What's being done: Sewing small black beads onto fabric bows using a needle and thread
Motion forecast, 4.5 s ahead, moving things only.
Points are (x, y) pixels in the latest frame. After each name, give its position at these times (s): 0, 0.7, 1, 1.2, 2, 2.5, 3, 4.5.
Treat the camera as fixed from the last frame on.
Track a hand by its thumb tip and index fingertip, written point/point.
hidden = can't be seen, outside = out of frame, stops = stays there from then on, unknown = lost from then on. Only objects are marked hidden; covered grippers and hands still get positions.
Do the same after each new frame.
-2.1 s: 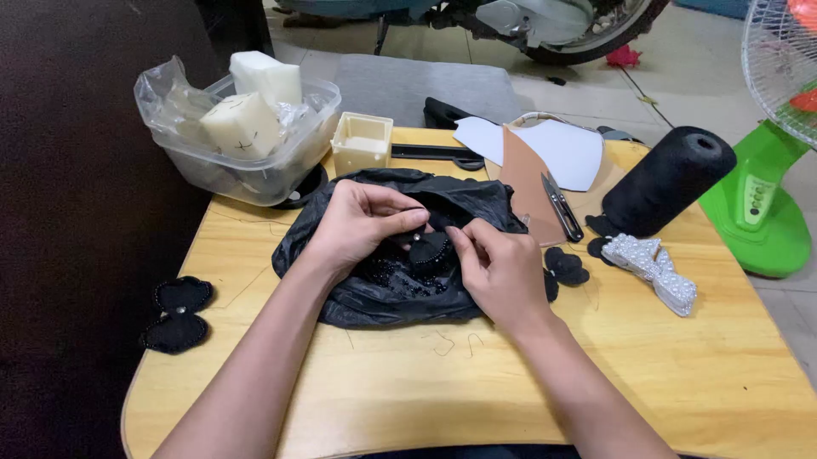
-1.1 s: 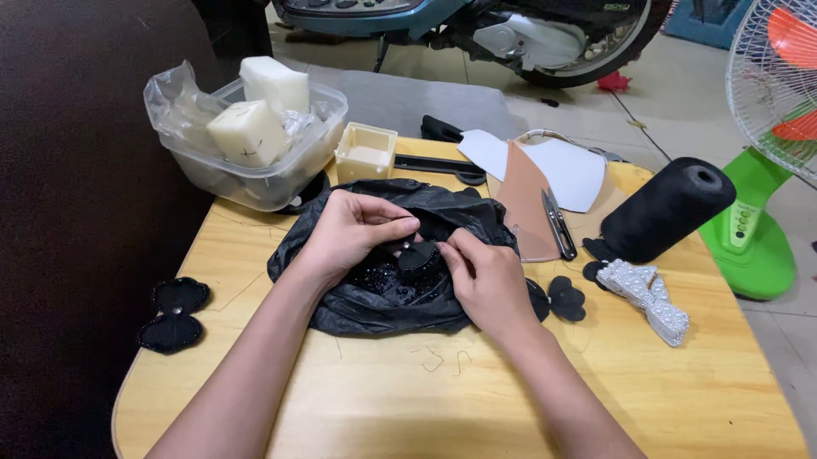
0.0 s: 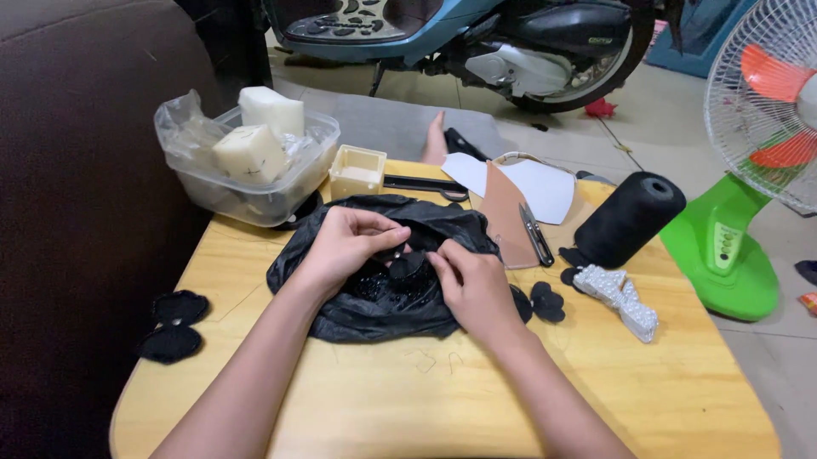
black beaded fabric bow: (403, 260) (405, 264) (405, 263) (403, 265) (403, 262) (408, 271) (386, 260) (324, 234)
sewing needle with black thread: (426, 254) (428, 257) (426, 255) (426, 257) (426, 260) (467, 260) (506, 247) hidden
left hand: (408, 235)/(408, 231) (411, 240)/(411, 234) (411, 240)/(411, 234) (409, 240)/(410, 234) (408, 238)/(407, 233) (414, 248)/(414, 241) (393, 230)/(389, 228) (322, 202)/(329, 202)
right hand: (430, 258)/(439, 272) (433, 262)/(442, 276) (435, 261)/(442, 276) (432, 265)/(440, 277) (434, 265)/(440, 279) (477, 262)/(476, 281) (521, 258)/(519, 279) (619, 233)/(604, 249)

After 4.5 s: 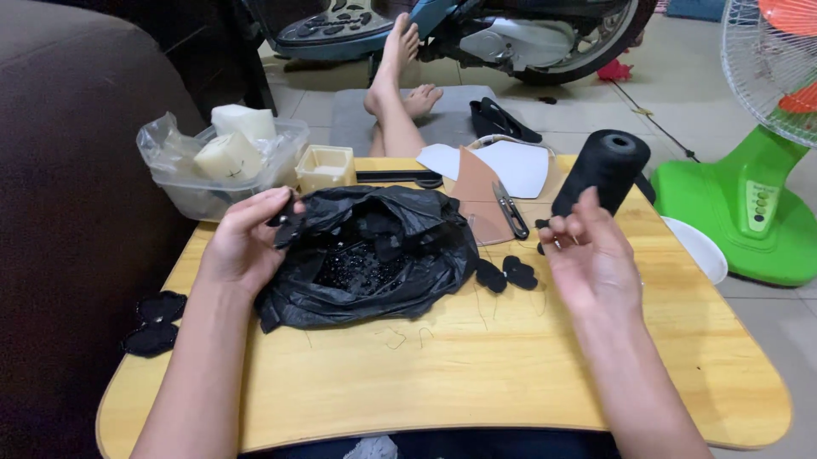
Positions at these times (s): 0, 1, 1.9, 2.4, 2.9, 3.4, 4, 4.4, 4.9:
black beaded fabric bow: (286, 222) (231, 314) (231, 314) (231, 314) (231, 314) (192, 287) (315, 276) (359, 283) (364, 284)
sewing needle with black thread: hidden hidden (412, 254) (393, 221) (399, 245) (408, 243) (395, 250) (381, 262) (390, 261)
left hand: (285, 193)/(295, 193) (275, 242)/(248, 218) (366, 261)/(353, 247) (368, 260)/(363, 255) (217, 289)/(218, 258) (210, 272)/(211, 268) (326, 253)/(340, 264) (371, 258)/(382, 271) (377, 258)/(387, 267)
right hand: (588, 192)/(577, 211) (419, 268)/(409, 259) (422, 269)/(412, 262) (408, 233)/(396, 230) (408, 259)/(398, 256) (415, 256)/(411, 263) (403, 261)/(397, 265) (389, 271)/(383, 267) (400, 266)/(396, 265)

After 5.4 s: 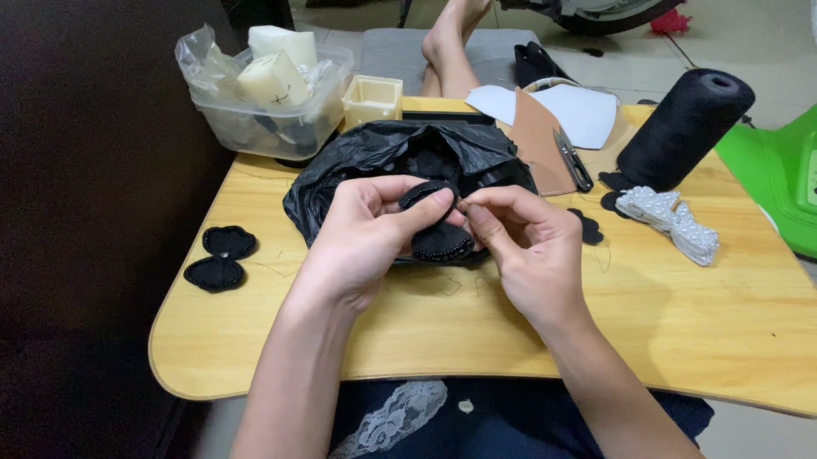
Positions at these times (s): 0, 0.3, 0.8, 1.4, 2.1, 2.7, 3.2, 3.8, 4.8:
black beaded fabric bow: (435, 222) (438, 222) (444, 222) (443, 225) (442, 244) (247, 229) (272, 266) stops
sewing needle with black thread: (460, 199) (463, 199) (466, 197) (461, 197) (451, 199) (564, 156) (526, 162) (457, 200) (457, 201)
left hand: (453, 197)/(461, 209) (456, 197)/(462, 209) (459, 196)/(466, 206) (466, 203)/(463, 198) (455, 236)/(457, 226) (261, 219)/(255, 218) (283, 204)/(248, 190) (404, 228)/(400, 230) (401, 235)/(411, 207)
right hand: (468, 207)/(463, 206) (468, 209)/(463, 206) (467, 206)/(462, 204) (464, 207)/(458, 195) (464, 201)/(462, 200) (572, 155)/(567, 167) (531, 167)/(528, 186) (472, 213)/(464, 210) (474, 214)/(464, 211)

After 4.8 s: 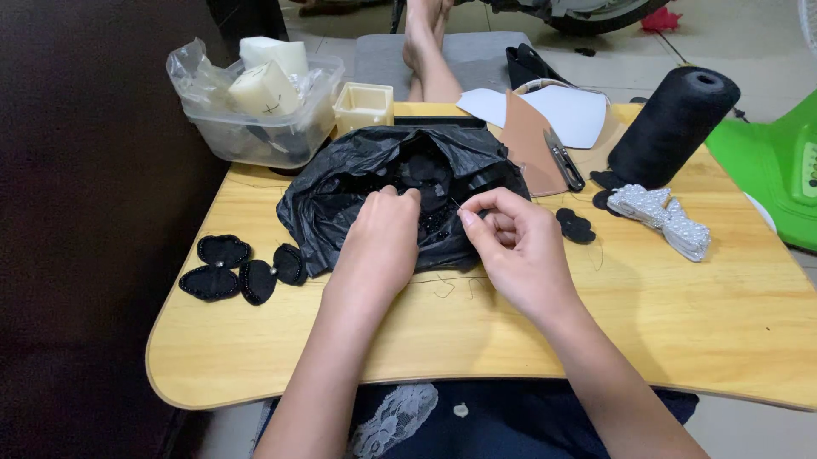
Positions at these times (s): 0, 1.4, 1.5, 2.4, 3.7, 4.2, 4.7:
sewing needle with black thread: (454, 204) (436, 206) (433, 208) (437, 212) (445, 205) (510, 179) (499, 183)
left hand: (400, 239)/(409, 211) (409, 200)/(411, 197) (424, 200)/(416, 189) (434, 202)/(424, 191) (444, 217)/(431, 188) (422, 226)/(415, 220) (435, 248)/(418, 247)
right hand: (471, 216)/(462, 213) (451, 211)/(441, 208) (447, 216)/(439, 212) (447, 226)/(436, 217) (446, 216)/(444, 218) (514, 188)/(501, 198) (502, 192)/(491, 203)

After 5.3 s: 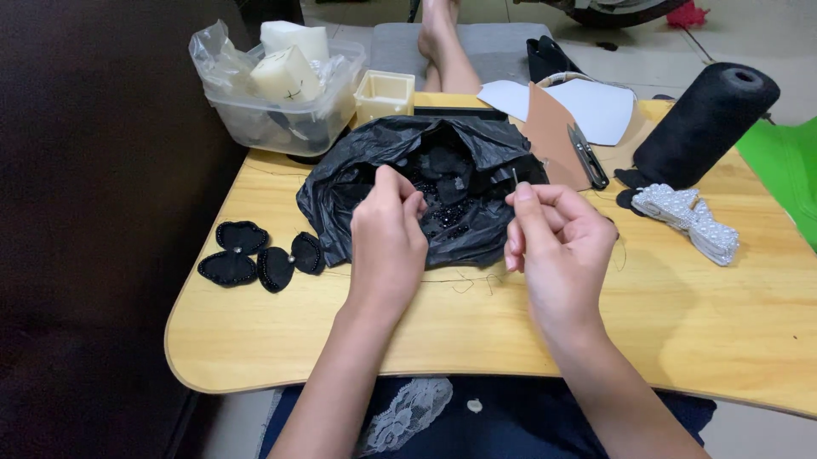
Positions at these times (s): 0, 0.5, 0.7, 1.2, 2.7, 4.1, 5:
sewing needle with black thread: (516, 177) (470, 191) (468, 192) (462, 202) (463, 202) (466, 206) (469, 208)
left hand: (415, 195)/(412, 201) (396, 134)/(373, 129) (438, 170)/(412, 159) (457, 188)/(440, 181) (463, 192)/(449, 184) stops
right hand: (519, 187)/(506, 197) (478, 208)/(466, 208) (477, 208)/(462, 205) (468, 212)/(453, 203) (474, 218)/(458, 211) (477, 218)/(459, 218) (481, 219)/(465, 217)

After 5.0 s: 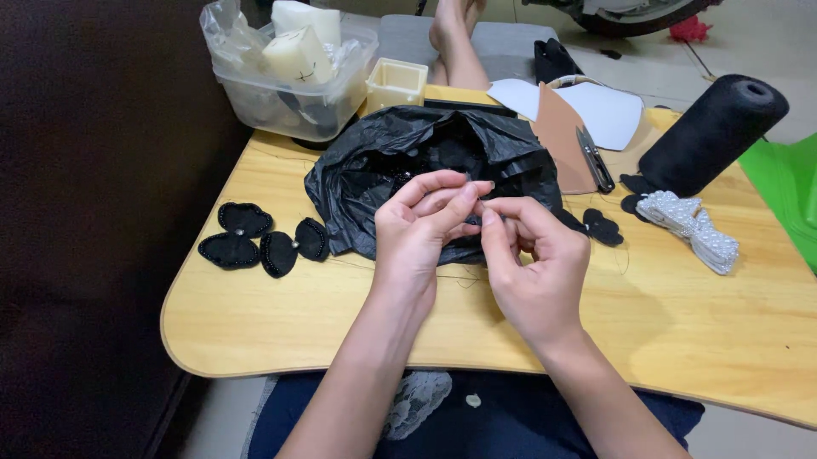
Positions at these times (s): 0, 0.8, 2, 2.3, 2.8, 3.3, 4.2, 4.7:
sewing needle with black thread: (481, 200) (474, 205) (462, 200) (455, 205) (456, 209) (538, 168) (496, 186) (480, 196)
left hand: (478, 188)/(466, 179) (471, 202)/(457, 178) (446, 187)/(440, 168) (450, 189)/(448, 169) (451, 189)/(453, 174) (443, 197)/(439, 203) (440, 158)/(432, 170) (472, 189)/(458, 165)
right hand: (493, 213)/(477, 209) (484, 211)/(466, 210) (472, 212)/(459, 221) (468, 216)/(455, 222) (469, 216)/(455, 220) (533, 184)/(527, 194) (499, 199)/(490, 207) (484, 209)/(474, 212)

